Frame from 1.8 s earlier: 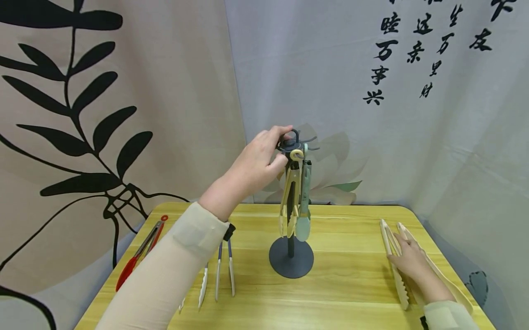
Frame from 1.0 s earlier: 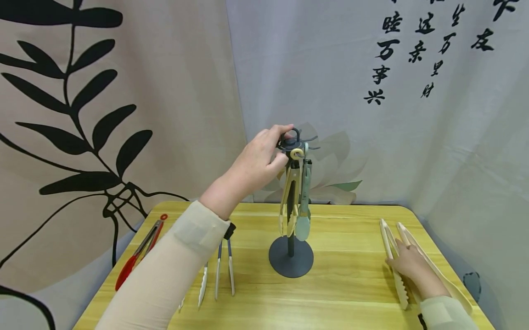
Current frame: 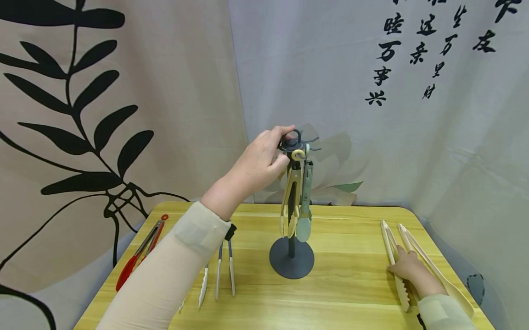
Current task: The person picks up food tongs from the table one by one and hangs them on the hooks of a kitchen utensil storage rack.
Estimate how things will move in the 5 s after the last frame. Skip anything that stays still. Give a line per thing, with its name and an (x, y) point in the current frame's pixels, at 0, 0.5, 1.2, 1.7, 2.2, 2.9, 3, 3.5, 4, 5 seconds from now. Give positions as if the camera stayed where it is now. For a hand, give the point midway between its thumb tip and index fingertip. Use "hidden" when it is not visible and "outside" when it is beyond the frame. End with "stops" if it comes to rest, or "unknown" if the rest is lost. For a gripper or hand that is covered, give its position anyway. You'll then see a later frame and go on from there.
cream plastic tongs: (394, 260) (395, 260) (394, 259) (392, 251) (386, 246) (381, 242) (379, 241) (374, 237) (369, 233) (358, 224)
right hand: (387, 256) (388, 255) (388, 252) (386, 244) (380, 238) (373, 235) (372, 234) (367, 230) (361, 227) (351, 220)

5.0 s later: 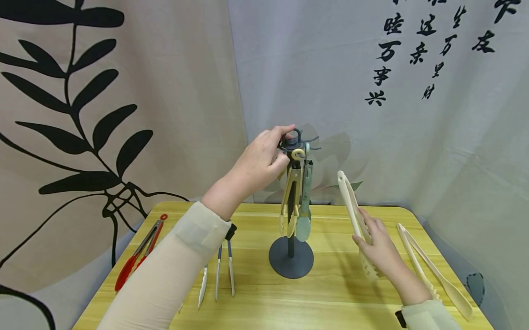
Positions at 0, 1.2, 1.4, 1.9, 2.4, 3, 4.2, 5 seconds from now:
cream plastic tongs: (358, 224) (352, 217) (351, 216) (348, 213) (347, 206) (345, 199) (338, 181) (332, 179)
right hand: (351, 220) (345, 216) (345, 215) (342, 214) (341, 209) (341, 204) (333, 189) (329, 189)

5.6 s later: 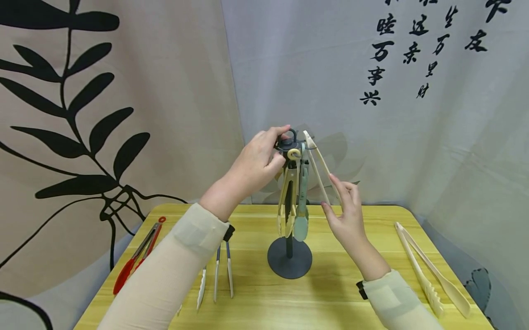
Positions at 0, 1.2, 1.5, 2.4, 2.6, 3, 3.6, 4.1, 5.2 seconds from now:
cream plastic tongs: (325, 181) (317, 185) (315, 185) (308, 188) stops
right hand: (320, 190) (313, 194) (313, 195) (324, 204) (331, 207) (348, 214) (365, 220) (377, 225) (393, 234)

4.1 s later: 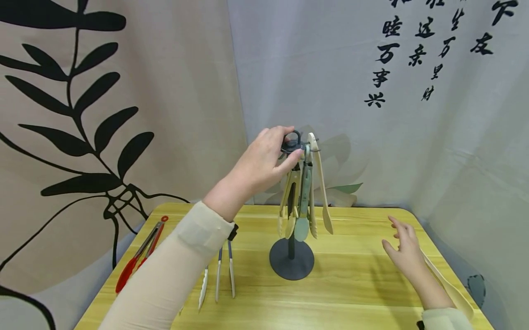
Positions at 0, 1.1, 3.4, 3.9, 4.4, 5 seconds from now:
cream plastic tongs: (435, 270) (435, 270) hidden hidden (420, 257) (406, 247)
right hand: (380, 227) (396, 236) unknown

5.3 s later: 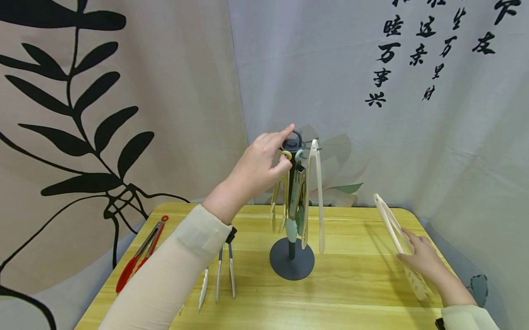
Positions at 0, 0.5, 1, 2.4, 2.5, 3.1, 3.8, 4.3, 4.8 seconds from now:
cream plastic tongs: (402, 243) (395, 231) (389, 221) (369, 202) (368, 201) (363, 199) (353, 193) (347, 191) (344, 188)
right hand: (394, 241) (388, 229) (383, 223) (364, 207) (362, 206) (358, 204) (349, 200) (343, 199) (340, 197)

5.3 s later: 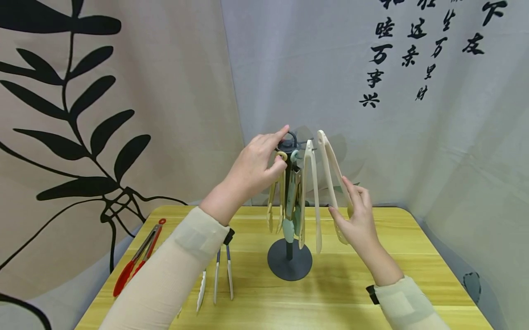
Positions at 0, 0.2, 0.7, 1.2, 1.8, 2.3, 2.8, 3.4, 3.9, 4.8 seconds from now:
cream plastic tongs: (336, 185) (334, 183) (332, 181) (331, 180) (327, 180) (324, 182) (320, 184) (318, 185) (309, 183) (309, 183)
right hand: (331, 194) (330, 193) (327, 191) (327, 191) (324, 192) (320, 192) (317, 194) (313, 196) (315, 195) (319, 200)

